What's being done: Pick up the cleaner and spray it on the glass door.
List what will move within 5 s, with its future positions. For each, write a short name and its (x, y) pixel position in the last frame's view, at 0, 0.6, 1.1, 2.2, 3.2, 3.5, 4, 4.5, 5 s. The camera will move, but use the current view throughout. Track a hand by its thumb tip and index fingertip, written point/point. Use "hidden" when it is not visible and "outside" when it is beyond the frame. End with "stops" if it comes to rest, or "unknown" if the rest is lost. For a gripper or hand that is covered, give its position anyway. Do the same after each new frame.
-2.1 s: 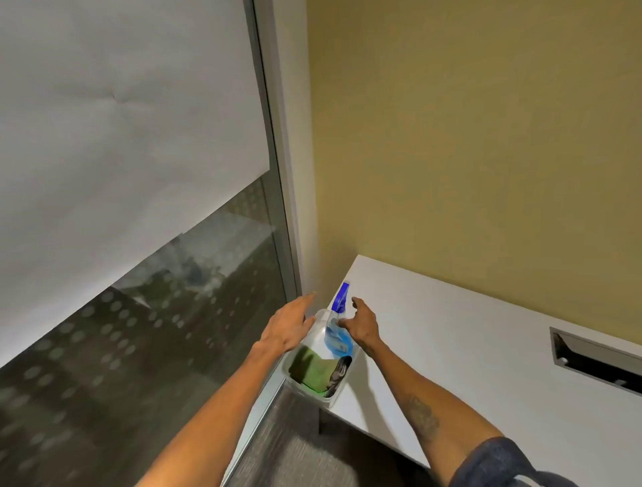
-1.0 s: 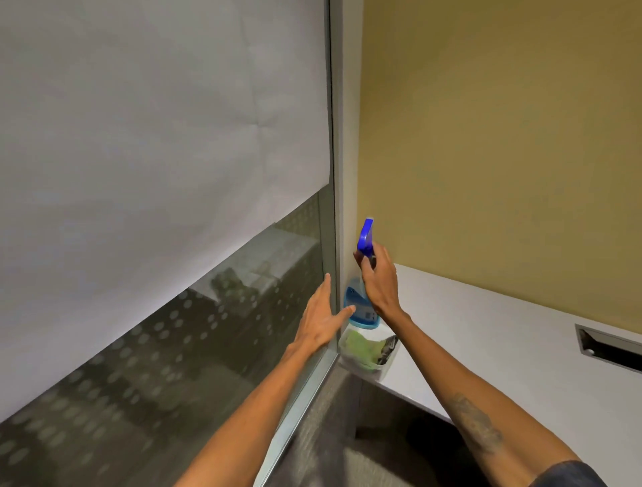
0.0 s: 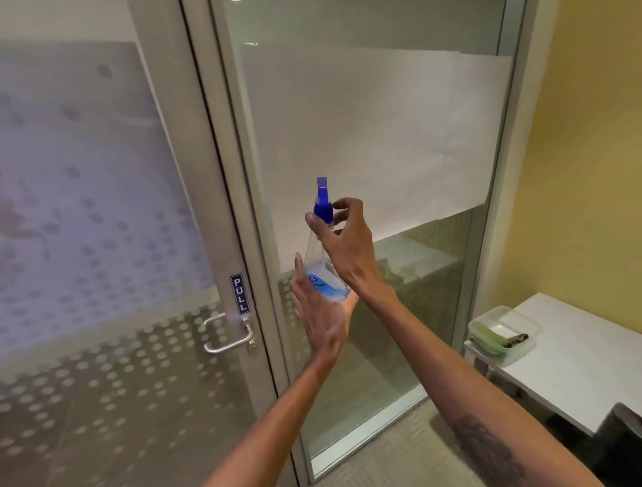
spray bottle with blue nozzle: (324, 253) (110, 273) outside outside outside outside outside outside outside
left hand: (353, 290)/(294, 256) (132, 315)/(58, 278) (1, 325)/outside (24, 301)/outside outside outside outside outside outside
right hand: (304, 214)/(327, 206) (51, 219)/(74, 219) outside outside outside outside outside outside outside

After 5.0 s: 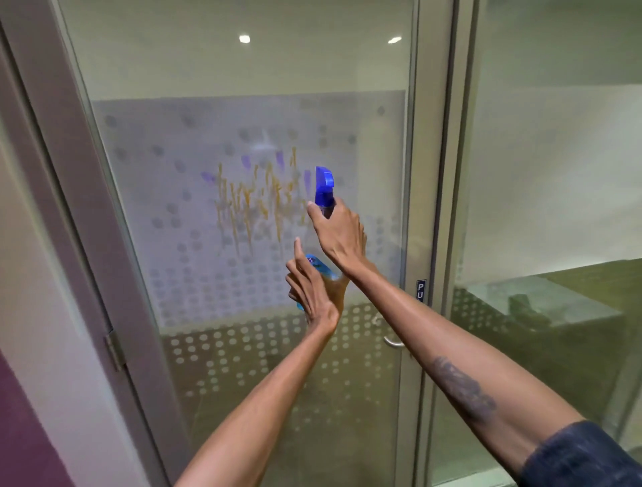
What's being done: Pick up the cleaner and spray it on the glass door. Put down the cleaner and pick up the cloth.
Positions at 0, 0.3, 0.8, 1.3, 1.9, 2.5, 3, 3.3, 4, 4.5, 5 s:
spray bottle with blue nozzle: (318, 248) (399, 248) (542, 275) outside outside outside outside outside outside stops
left hand: (350, 269)/(299, 242) (424, 275)/(377, 239) (582, 293)/(528, 258) outside outside outside outside outside outside outside outside
right hand: (317, 202)/(326, 216) (399, 204)/(405, 216) (552, 227)/(559, 235) outside outside outside outside outside outside outside outside

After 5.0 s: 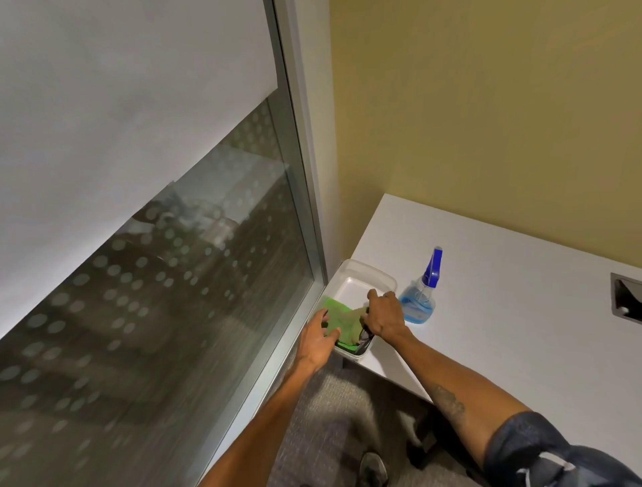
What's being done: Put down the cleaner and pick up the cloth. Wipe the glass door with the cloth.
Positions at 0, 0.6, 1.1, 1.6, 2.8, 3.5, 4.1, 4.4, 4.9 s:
green cloth with black trim: (347, 324) (342, 287) (280, 324) outside hidden hidden hidden hidden hidden
left hand: (338, 330)/(328, 308) (311, 313)/(314, 315) (221, 355)/(233, 333) outside unknown
right hand: (363, 310)/(372, 295) (356, 286)/(366, 276) (271, 430)/(274, 383) outside unknown

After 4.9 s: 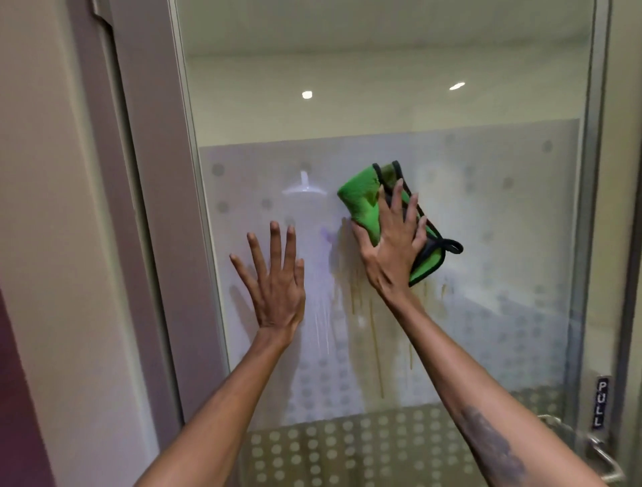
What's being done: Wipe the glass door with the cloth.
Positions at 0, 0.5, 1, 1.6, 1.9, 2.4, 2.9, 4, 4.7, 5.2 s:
green cloth with black trim: (391, 221) (403, 300) (383, 251) (454, 321) (416, 286) (347, 387) (437, 381) (510, 356) (450, 324) (550, 265)
left hand: (296, 259)/(283, 229) (284, 268)/(273, 239) (284, 267)/(271, 239) (281, 267)/(270, 239) (282, 266)/(271, 239) (284, 269)/(270, 242) (283, 270)/(274, 242) (285, 271)/(272, 245) (276, 274)/(264, 247) (293, 276)/(280, 248)
right hand: (357, 223)/(384, 189) (392, 321)/(376, 283) (353, 270)/(353, 230) (427, 331)/(421, 303) (382, 300)/(378, 269) (336, 417)/(312, 390) (426, 384)/(406, 374) (494, 366)/(492, 330) (448, 349)/(429, 312) (532, 255)/(570, 225)

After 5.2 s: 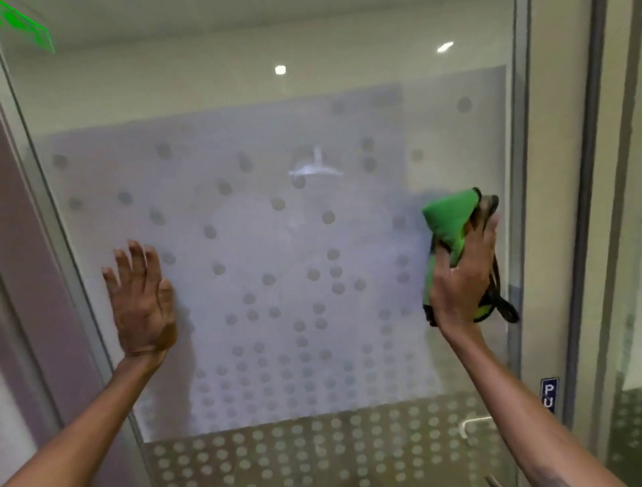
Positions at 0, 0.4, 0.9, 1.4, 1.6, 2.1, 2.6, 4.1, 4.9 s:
green cloth with black trim: (461, 254) (319, 238) (470, 263) (341, 205) (364, 290) (414, 128) (335, 273) (188, 174) (447, 155)
right hand: (444, 243)/(482, 204) (301, 258)/(289, 205) (452, 251)/(480, 209) (326, 229)/(307, 178) (357, 297)/(329, 280) (372, 138)/(384, 88) (327, 279)/(300, 255) (191, 181)/(148, 152) (407, 157)/(439, 99)

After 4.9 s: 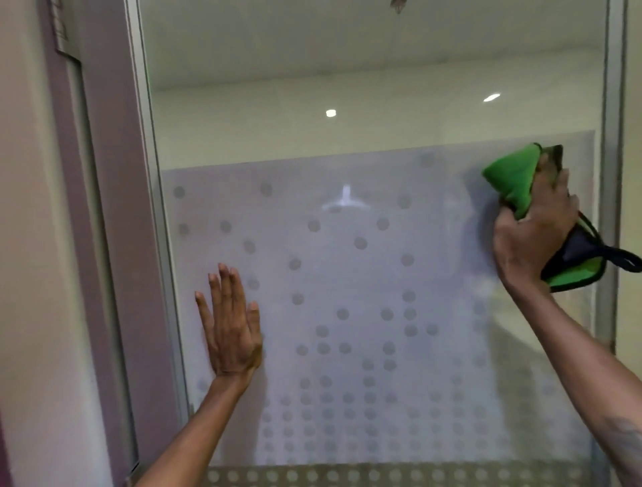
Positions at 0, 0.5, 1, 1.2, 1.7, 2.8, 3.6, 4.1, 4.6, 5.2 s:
green cloth with black trim: (545, 213) (248, 229) (246, 252) (315, 256) (557, 283) (306, 385) (474, 409) (517, 394) (338, 429) (324, 457)
left hand: (249, 300)/(228, 273) (239, 301)/(221, 279) (240, 314)/(229, 316) (237, 305)/(220, 279) (235, 303)/(217, 274) (239, 304)/(222, 277) (236, 305)/(217, 277) (236, 304)/(217, 276) (235, 304)/(218, 276) (241, 309)/(220, 276)
right hand: (500, 211)/(538, 161) (218, 261)/(193, 221) (239, 284)/(208, 265) (318, 291)/(283, 275) (527, 286)/(534, 248) (274, 407)/(268, 365) (459, 423)/(435, 385) (484, 383)/(526, 373) (307, 440)/(328, 399) (325, 423)/(339, 397)

